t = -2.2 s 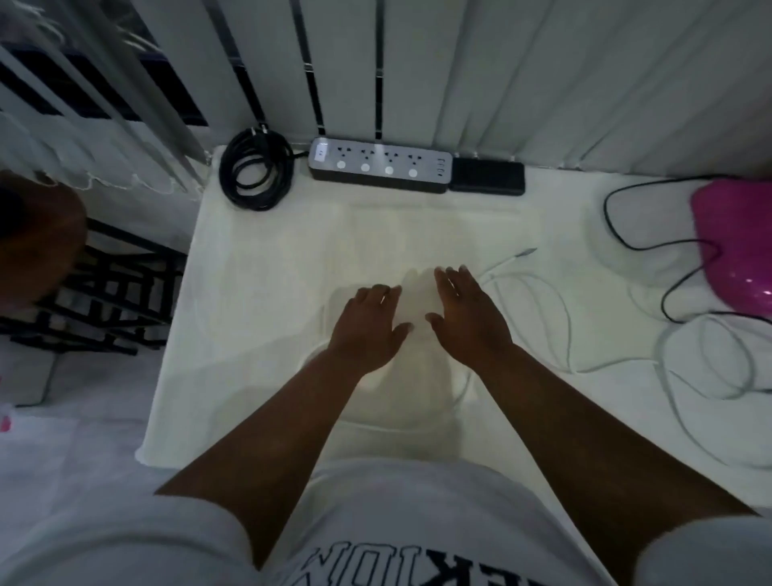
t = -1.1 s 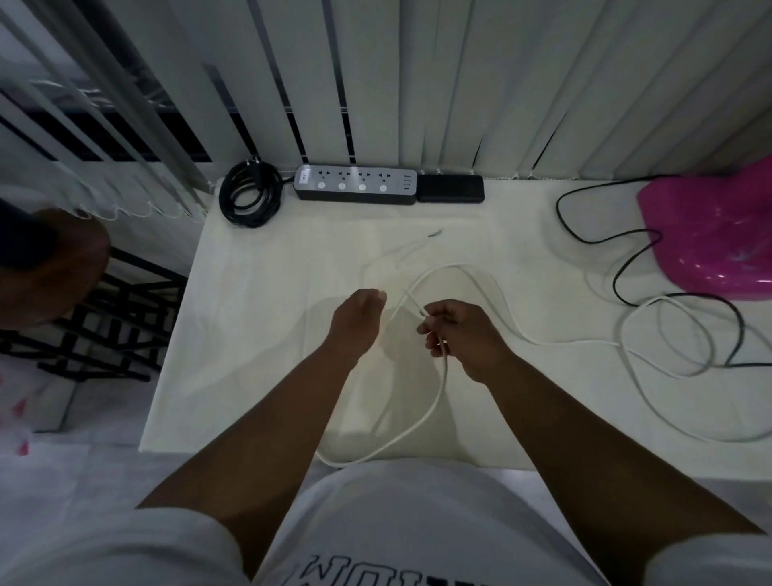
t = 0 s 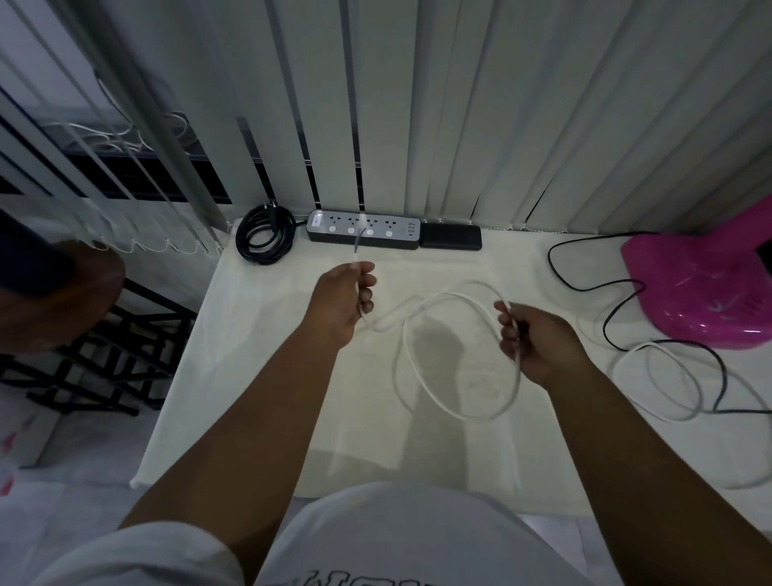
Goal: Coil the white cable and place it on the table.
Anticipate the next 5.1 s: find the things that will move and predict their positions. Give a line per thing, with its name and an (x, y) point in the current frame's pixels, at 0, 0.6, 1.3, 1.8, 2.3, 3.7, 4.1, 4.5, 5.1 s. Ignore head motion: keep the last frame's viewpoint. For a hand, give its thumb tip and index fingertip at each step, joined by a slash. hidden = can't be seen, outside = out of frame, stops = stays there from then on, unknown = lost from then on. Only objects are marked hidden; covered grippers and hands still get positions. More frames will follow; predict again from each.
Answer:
white cable: (464, 314) (463, 304) (422, 325) (389, 300) (384, 279) (357, 259) (384, 271) (400, 277) (372, 248)
left hand: (356, 271)/(374, 270) (382, 263)/(404, 266) (305, 198)/(319, 214) (316, 223)/(325, 238) (351, 229)/(373, 240) (305, 194)/(308, 220) (355, 215)/(357, 243) (380, 224)/(404, 249) (335, 190)/(347, 213)
right hand: (505, 313)/(493, 309) (396, 309)/(406, 344) (473, 349)/(489, 383) (489, 285)/(482, 303) (402, 262)/(392, 240) (462, 334)/(468, 359) (499, 281)/(487, 288) (421, 265)/(412, 252) (439, 332)/(452, 365)

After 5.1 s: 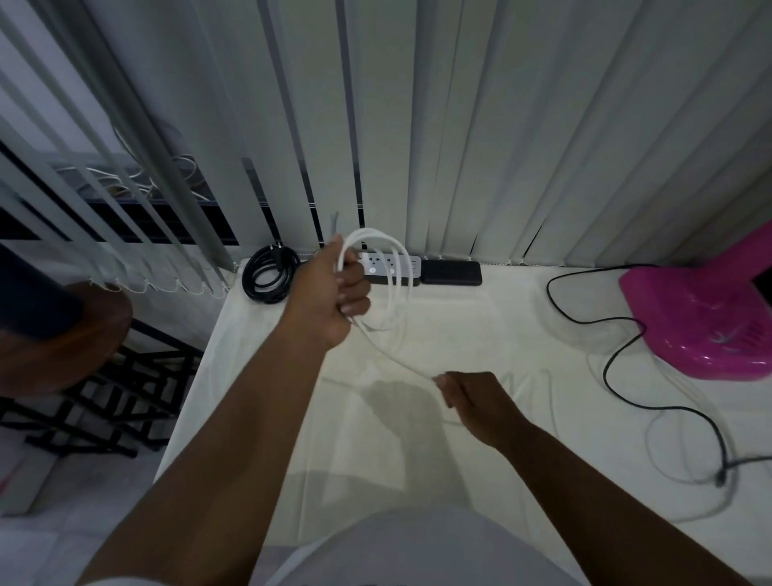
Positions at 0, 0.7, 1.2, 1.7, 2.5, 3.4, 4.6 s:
white cable: (376, 292) (397, 309) (404, 312) (359, 275) (397, 305) stops
left hand: (341, 238)/(352, 261) (378, 255)/(386, 283) (400, 263)/(418, 287) (319, 223)/(330, 253) (366, 249)/(373, 285) (384, 260)/(400, 290) (377, 254)/(388, 288)
right hand: (444, 372)/(458, 405) (492, 303)/(486, 303) (406, 301)/(421, 308) (465, 379)/(483, 405) (477, 297)/(469, 285) (395, 327)/(399, 332) (458, 264)/(444, 261)

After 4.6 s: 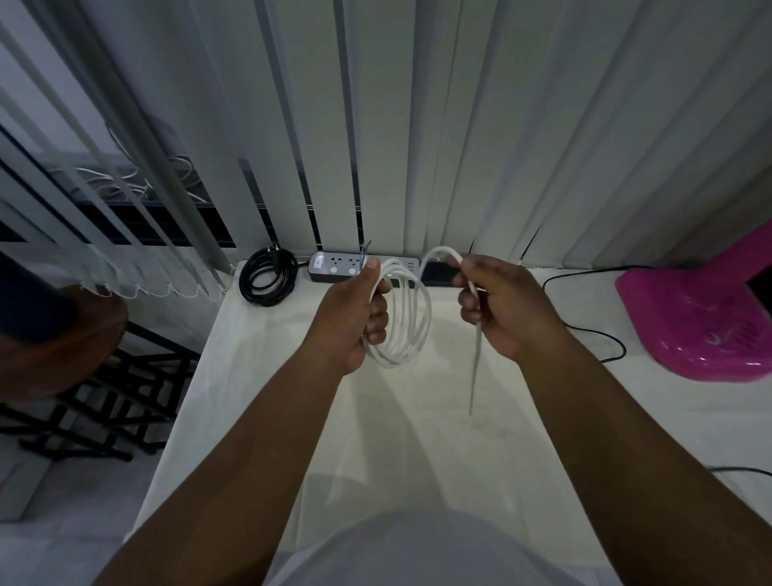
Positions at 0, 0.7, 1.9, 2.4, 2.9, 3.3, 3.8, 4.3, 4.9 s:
white cable: (402, 308) (403, 303) (415, 298) (420, 304) (421, 303) (410, 273) (371, 256) (419, 270) (441, 286)
left hand: (376, 258)/(387, 292) (393, 274)/(391, 283) (390, 272)/(391, 279) (385, 280)/(363, 297) (392, 278)/(383, 304) (382, 272)/(384, 297) (348, 272)/(360, 285) (392, 275)/(395, 295) (413, 278)/(417, 287)
right hand: (457, 268)/(443, 265) (394, 328)/(410, 325) (438, 283)/(434, 294) (444, 281)/(439, 298) (455, 257)/(436, 287) (414, 330)/(406, 321) (421, 315)/(431, 319) (441, 279)/(447, 263) (447, 292)/(456, 282)

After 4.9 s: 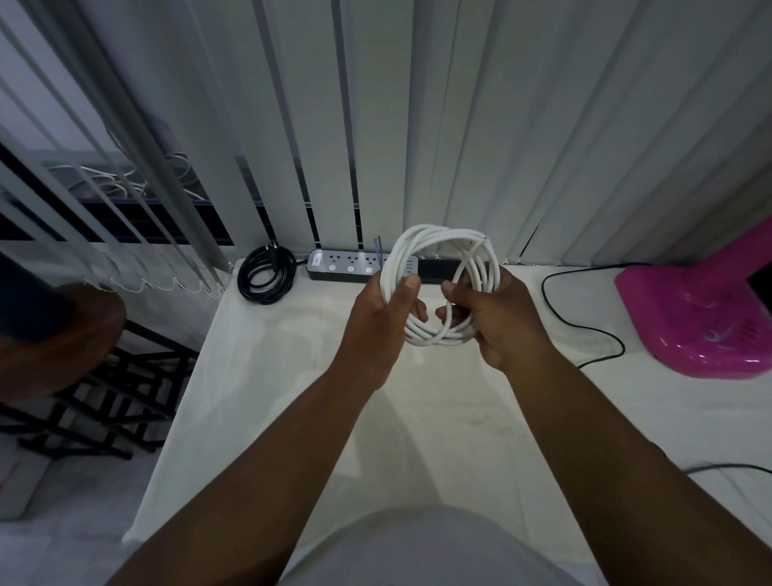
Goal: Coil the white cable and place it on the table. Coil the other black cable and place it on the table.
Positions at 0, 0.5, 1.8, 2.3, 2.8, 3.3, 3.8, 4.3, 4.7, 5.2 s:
white cable: (439, 284) (429, 276) (507, 324) (518, 276) (510, 279) stops
black fan power cord with plug: (585, 364) (585, 364) (585, 364) (585, 364) (585, 364) (585, 364) (585, 364) (585, 364) (585, 364) (582, 430)
left hand: (411, 275)/(414, 285) (396, 264)/(404, 276) (481, 326)/(479, 323) (506, 290)/(495, 268) (485, 310)/(480, 274) (487, 310)/(478, 274) (492, 317)/(480, 282) (564, 383)/(561, 350) (664, 482)/(694, 452) (694, 526)/(746, 491)
right hand: (445, 290)/(454, 280) (454, 277)/(457, 270) (532, 330)/(533, 316) (538, 289)/(536, 283) (521, 284)/(544, 271) (513, 303)/(537, 282) (520, 320)/(542, 296) (594, 391)/(615, 365) (724, 496)/(753, 490) outside

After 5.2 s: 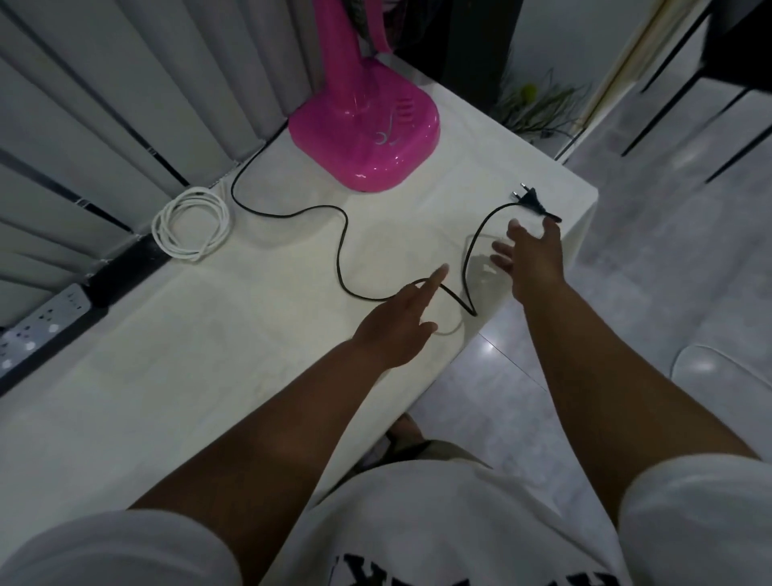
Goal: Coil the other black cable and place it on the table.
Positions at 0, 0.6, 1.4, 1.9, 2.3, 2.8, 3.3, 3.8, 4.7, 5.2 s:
black fan power cord with plug: (374, 290) (361, 280) (351, 292) (300, 241) (302, 249) (246, 306) (245, 319) (246, 286) (283, 255) (282, 244)
left hand: (432, 325)/(442, 269) (384, 283)/(397, 309) (142, 262)/(157, 271) (215, 278)/(241, 272) (170, 306)/(204, 294) outside (37, 368)/(51, 348) (108, 307)/(134, 295) (220, 226)/(248, 229) (211, 219)/(232, 217)
right hand: (510, 224)/(536, 221) (423, 226)/(419, 240) (382, 318)/(400, 334) (296, 275)/(272, 261) (214, 346)/(261, 365) (262, 361)/(299, 375) (280, 306)/(294, 336) (195, 272)/(189, 283) (289, 232)/(293, 242) (285, 197)/(293, 217)

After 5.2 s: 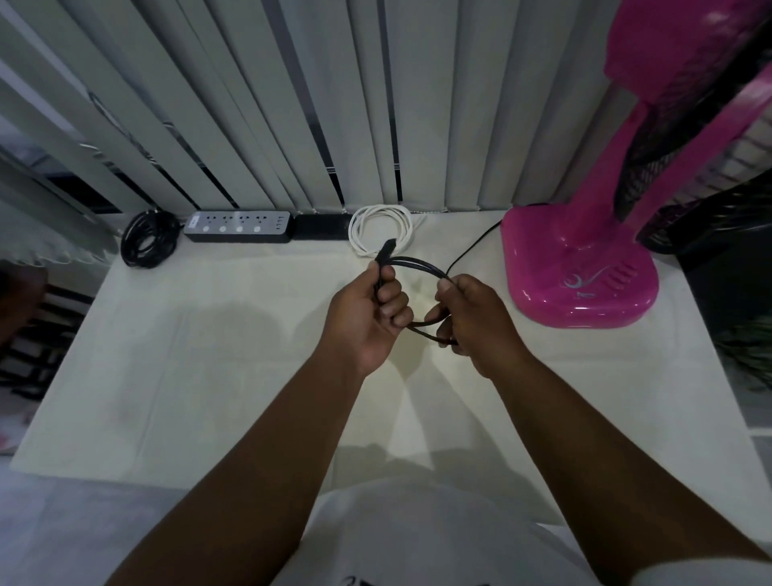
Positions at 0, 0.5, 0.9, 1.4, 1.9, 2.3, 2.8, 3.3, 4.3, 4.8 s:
black fan power cord with plug: (420, 296) (359, 276) (347, 277) (404, 270) (418, 252) (420, 246) (432, 248) (417, 203) (447, 235) (444, 229)
left hand: (378, 264)/(390, 276) (305, 211)/(315, 220) (313, 228)/(321, 240) (387, 233)/(400, 249) (398, 228)/(402, 231) (400, 218)/(406, 216) (436, 236)/(431, 228) (395, 203)/(402, 206) (431, 246)/(428, 261) (439, 256)/(436, 245)
right hand: (442, 283)/(435, 300) (431, 359)/(428, 377) (448, 270)/(451, 289) (412, 243)/(422, 258) (417, 289)/(423, 278) (431, 270)/(431, 255) (441, 237)/(448, 245) (483, 240)/(478, 242) (463, 217)/(466, 222) (456, 212)/(460, 204)

